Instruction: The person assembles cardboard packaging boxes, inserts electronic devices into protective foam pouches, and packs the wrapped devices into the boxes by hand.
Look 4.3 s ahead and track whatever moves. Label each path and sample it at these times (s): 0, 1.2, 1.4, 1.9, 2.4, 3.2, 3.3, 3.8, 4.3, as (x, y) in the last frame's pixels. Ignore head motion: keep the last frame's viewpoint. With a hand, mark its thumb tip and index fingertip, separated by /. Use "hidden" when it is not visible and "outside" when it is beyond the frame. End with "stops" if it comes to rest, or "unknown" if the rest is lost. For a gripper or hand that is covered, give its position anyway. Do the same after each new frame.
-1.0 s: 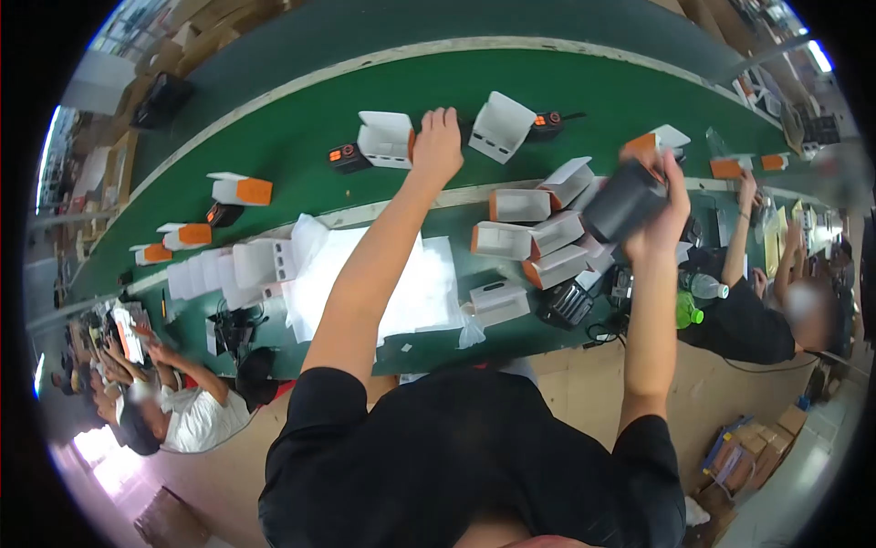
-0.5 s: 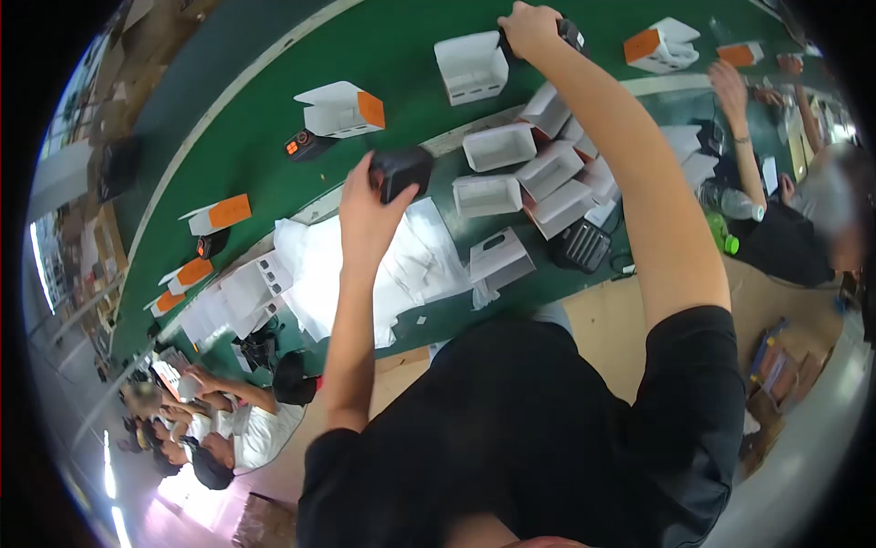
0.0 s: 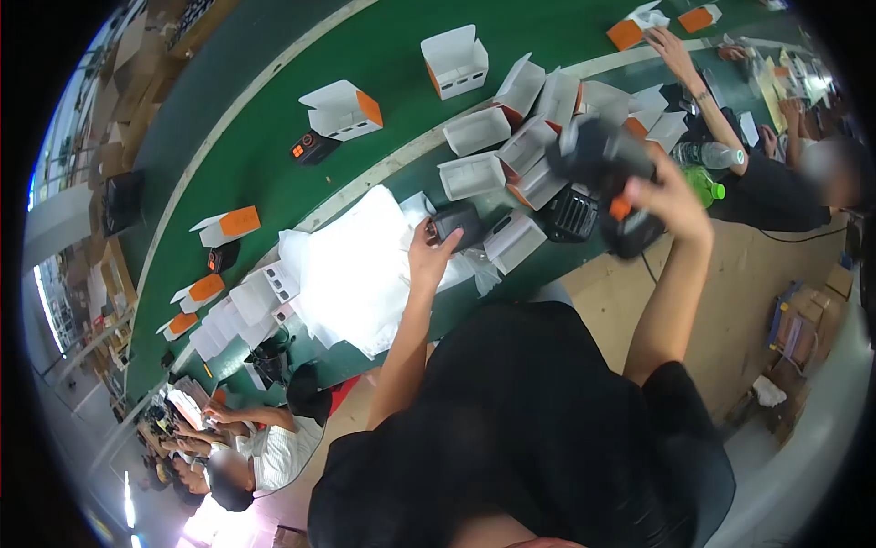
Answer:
black device with orange buttons: (597, 155) (530, 275) (478, 315) (463, 310) (473, 350) (438, 291) (436, 279) (421, 275) (413, 271)
black device with orange buttons: (631, 226) hidden hidden hidden hidden (540, 264) stops
white foam pouch: hidden (390, 271) (391, 280) (409, 297) (400, 315) (398, 287) (401, 275) (398, 250) (413, 274)
left hand: (460, 230)/(435, 220) (373, 293)/(374, 287) (369, 287)/(383, 284) (398, 298)/(404, 293) (369, 287)/(378, 283) (401, 298)/(394, 289) (411, 298)/(402, 288) (384, 272)/(394, 279) (393, 265)/(380, 283)
right hand: (626, 189)/(616, 148) (554, 248)/(529, 241) (460, 261)/(459, 281) (422, 284)/(431, 279) (465, 335)/(456, 317) (441, 304)/(418, 263) (432, 292)/(418, 250) (426, 239)/(420, 230) (438, 236)/(424, 214)

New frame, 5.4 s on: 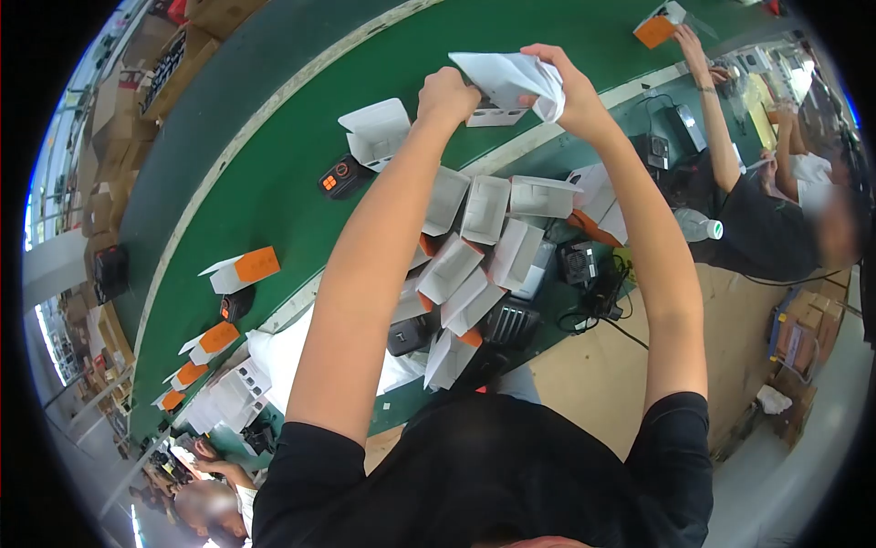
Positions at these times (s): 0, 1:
open white and orange box: (494, 110) (489, 79)
left hand: (474, 97)/(469, 102) (356, 160)/(343, 142)
right hand: (520, 101)/(525, 51) (453, 108)/(442, 99)

